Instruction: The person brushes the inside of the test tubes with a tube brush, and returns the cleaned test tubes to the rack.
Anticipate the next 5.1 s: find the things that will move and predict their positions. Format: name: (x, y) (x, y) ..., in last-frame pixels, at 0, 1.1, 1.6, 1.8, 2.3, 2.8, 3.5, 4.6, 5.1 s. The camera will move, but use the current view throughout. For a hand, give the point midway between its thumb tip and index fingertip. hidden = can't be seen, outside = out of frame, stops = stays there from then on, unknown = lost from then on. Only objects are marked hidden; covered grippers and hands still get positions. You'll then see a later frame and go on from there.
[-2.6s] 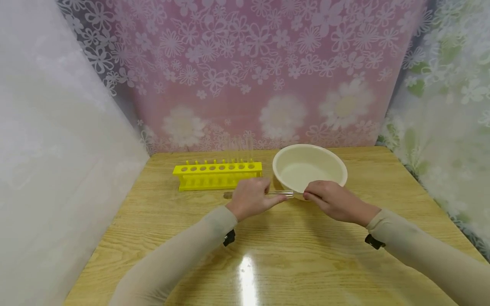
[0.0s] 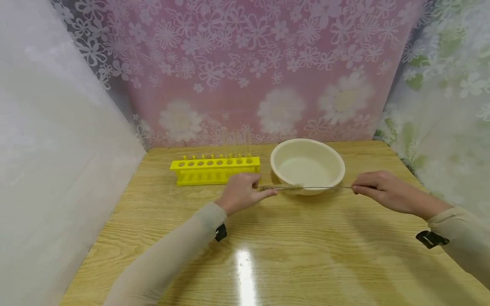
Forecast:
wire tube brush: (311, 188) (275, 188) (264, 191) (264, 193) (268, 192) (276, 193) (310, 185) (267, 189) (272, 189)
right hand: (356, 191) (312, 189) (294, 191) (298, 198) (302, 197) (311, 199) (353, 186) (299, 191) (305, 192)

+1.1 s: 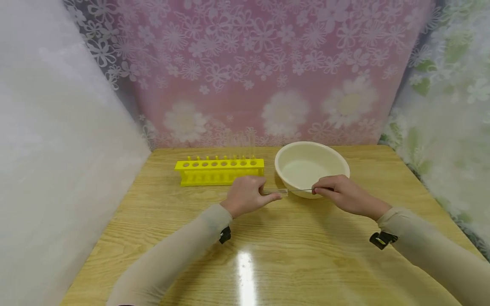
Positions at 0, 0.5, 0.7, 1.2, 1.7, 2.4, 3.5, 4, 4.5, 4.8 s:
wire tube brush: (279, 190) (267, 192) (268, 194) (272, 194) (280, 195) (314, 187) (271, 191) (276, 191) (302, 186) (321, 183)
left hand: (275, 197) (275, 196) (275, 198) (278, 198) (281, 198) (265, 194) (279, 196) (279, 195) (269, 193) (270, 189)
right hand: (316, 192) (298, 194) (302, 200) (306, 200) (315, 201) (357, 190) (303, 194) (309, 195) (342, 188) (365, 184)

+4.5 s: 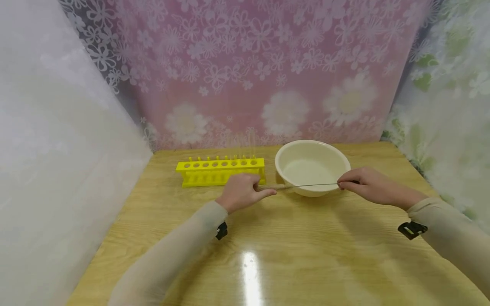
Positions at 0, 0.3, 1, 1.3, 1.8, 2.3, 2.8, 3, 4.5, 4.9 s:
wire tube brush: (302, 185) (321, 181) (366, 166) (368, 167) (366, 171) (364, 173) (362, 173) (360, 174) (344, 174) (344, 174)
clear glass test tube: (253, 188) (255, 185) (260, 175) (265, 172) (271, 170) (273, 168) (272, 168) (271, 168) (215, 146) (195, 142)
left hand: (269, 193) (270, 188) (277, 181) (281, 179) (287, 178) (289, 176) (289, 175) (289, 175) (225, 148) (210, 140)
right hand: (342, 186) (366, 182) (418, 174) (420, 176) (416, 178) (414, 180) (410, 179) (408, 180) (388, 178) (386, 178)

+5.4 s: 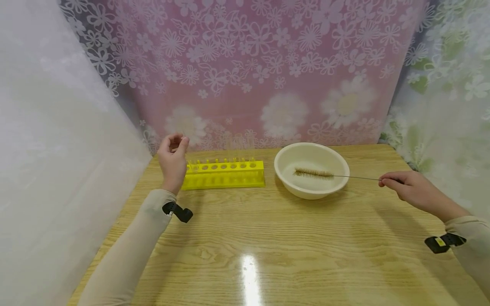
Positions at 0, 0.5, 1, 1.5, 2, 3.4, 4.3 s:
wire tube brush: (343, 176) (344, 176) (344, 176) (345, 175) (344, 176) (336, 174) (327, 176)
clear glass test tube: (177, 140) (172, 139) (173, 143) (176, 150) stops
left hand: (191, 136) (186, 135) (187, 141) (191, 151) (191, 156) (216, 163) (237, 154)
right hand: (385, 180) (386, 180) (386, 179) (386, 179) (386, 179) (370, 175) (358, 179)

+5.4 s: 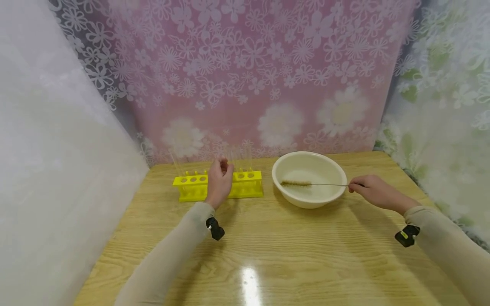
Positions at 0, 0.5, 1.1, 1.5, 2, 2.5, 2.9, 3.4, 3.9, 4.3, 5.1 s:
wire tube brush: (322, 184) (322, 184) (325, 181) stops
clear glass test tube: (223, 157) (223, 157) (224, 157) (223, 155) (221, 147) (219, 143) (232, 161) (239, 178) (240, 188) (245, 189) (252, 189)
left hand: (236, 162) (236, 162) (236, 162) (237, 162) (234, 152) (232, 144) (245, 158) (254, 182) (257, 192) (260, 193) (268, 191)
right hand: (352, 187) (354, 187) (359, 184) (361, 184) (363, 184) (365, 183) (364, 182) (364, 182) (365, 180) stops

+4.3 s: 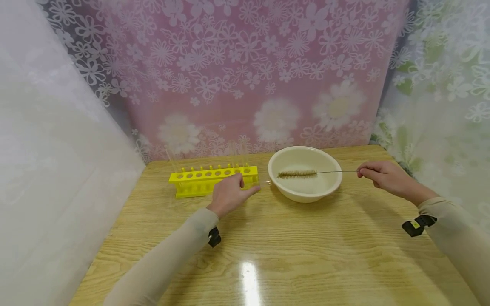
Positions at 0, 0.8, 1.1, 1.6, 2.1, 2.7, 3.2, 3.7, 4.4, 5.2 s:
wire tube brush: (325, 173) (324, 176) (321, 176) (304, 179) (293, 181) (278, 183) (273, 187) (274, 188) (273, 191) (275, 193)
clear glass test tube: (241, 185) (248, 185) (249, 187) (254, 188) (255, 188) (260, 189) (261, 190) stops
left hand: (256, 189) (264, 187) (265, 188) (271, 190) (270, 192) (277, 191) (280, 192) (279, 193) (277, 195) (278, 198)
right hand: (362, 172) (363, 173) (360, 173) (342, 175) (330, 174) (311, 180) (305, 185) (310, 188) (308, 192) (314, 194)

